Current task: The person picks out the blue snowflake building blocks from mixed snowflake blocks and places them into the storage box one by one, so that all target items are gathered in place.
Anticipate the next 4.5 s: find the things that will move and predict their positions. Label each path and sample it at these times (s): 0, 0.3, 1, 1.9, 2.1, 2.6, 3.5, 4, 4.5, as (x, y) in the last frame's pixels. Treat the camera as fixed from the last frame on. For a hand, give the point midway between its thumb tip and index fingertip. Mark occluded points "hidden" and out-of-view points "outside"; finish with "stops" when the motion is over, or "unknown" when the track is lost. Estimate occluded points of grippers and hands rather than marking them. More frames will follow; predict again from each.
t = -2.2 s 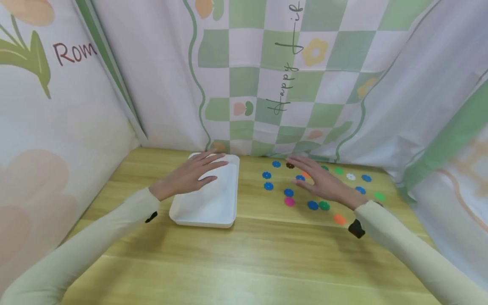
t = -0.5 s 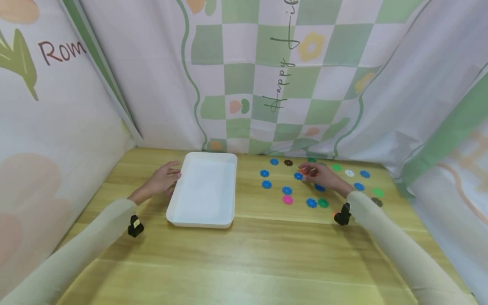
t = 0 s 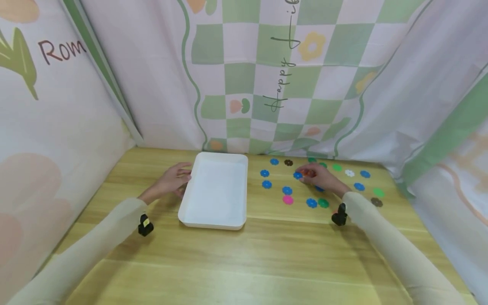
blue snowflake block: (297, 175) (298, 175) (297, 175) (289, 169) (284, 167) (261, 162) (225, 169) (214, 169) (214, 168)
left hand: (201, 170) (207, 171) (210, 174) stops
right hand: (308, 175) (308, 176) (308, 175) (303, 167) (298, 165) (277, 162) (240, 168) (228, 168) (233, 165)

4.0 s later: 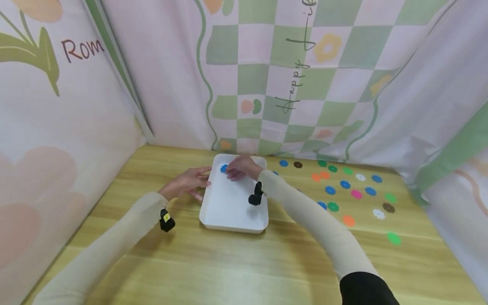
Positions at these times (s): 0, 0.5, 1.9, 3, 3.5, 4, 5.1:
blue snowflake block: (274, 174) (274, 174) (274, 174) (274, 174) (275, 175) (277, 175) (259, 161)
right hand: (238, 168) (243, 165) (290, 167) (286, 175) (287, 176) (290, 174) (274, 160)

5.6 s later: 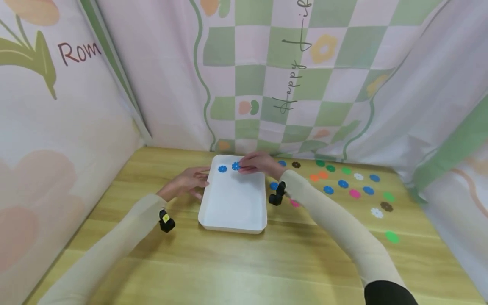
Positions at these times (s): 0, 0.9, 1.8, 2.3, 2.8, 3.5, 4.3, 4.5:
blue snowflake block: (236, 166) (219, 179) stops
right hand: (251, 164) (231, 176) (242, 167) (259, 160) (279, 162) (287, 177) (284, 184) (285, 185)

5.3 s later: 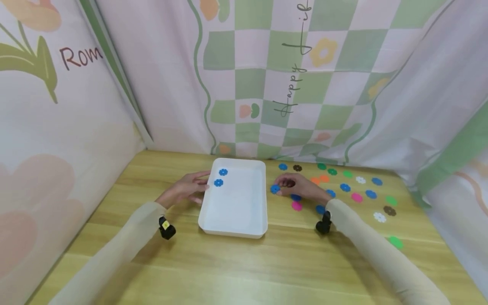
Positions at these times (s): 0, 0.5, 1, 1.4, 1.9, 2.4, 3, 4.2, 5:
blue snowflake block: (275, 189) (282, 177) (270, 164) (249, 167) (224, 183) (217, 193) stops
right hand: (287, 188) (293, 175) (283, 165) (263, 166) (238, 181) (231, 189) (231, 190) (263, 167) (284, 163)

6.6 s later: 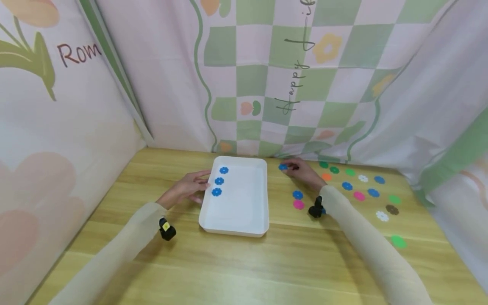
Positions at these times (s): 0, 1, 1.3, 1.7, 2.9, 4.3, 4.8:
blue snowflake block: (284, 167) (284, 168) (282, 169) (270, 167) (229, 184) (215, 204) (215, 204)
right hand: (293, 168) (294, 166) (294, 165) (285, 164) (245, 181) (233, 190) (254, 170)

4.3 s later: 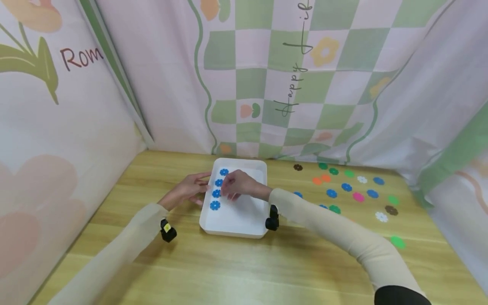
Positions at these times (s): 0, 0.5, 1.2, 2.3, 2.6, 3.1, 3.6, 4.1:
right hand: (233, 191) (254, 172) (290, 171) (306, 191) stops

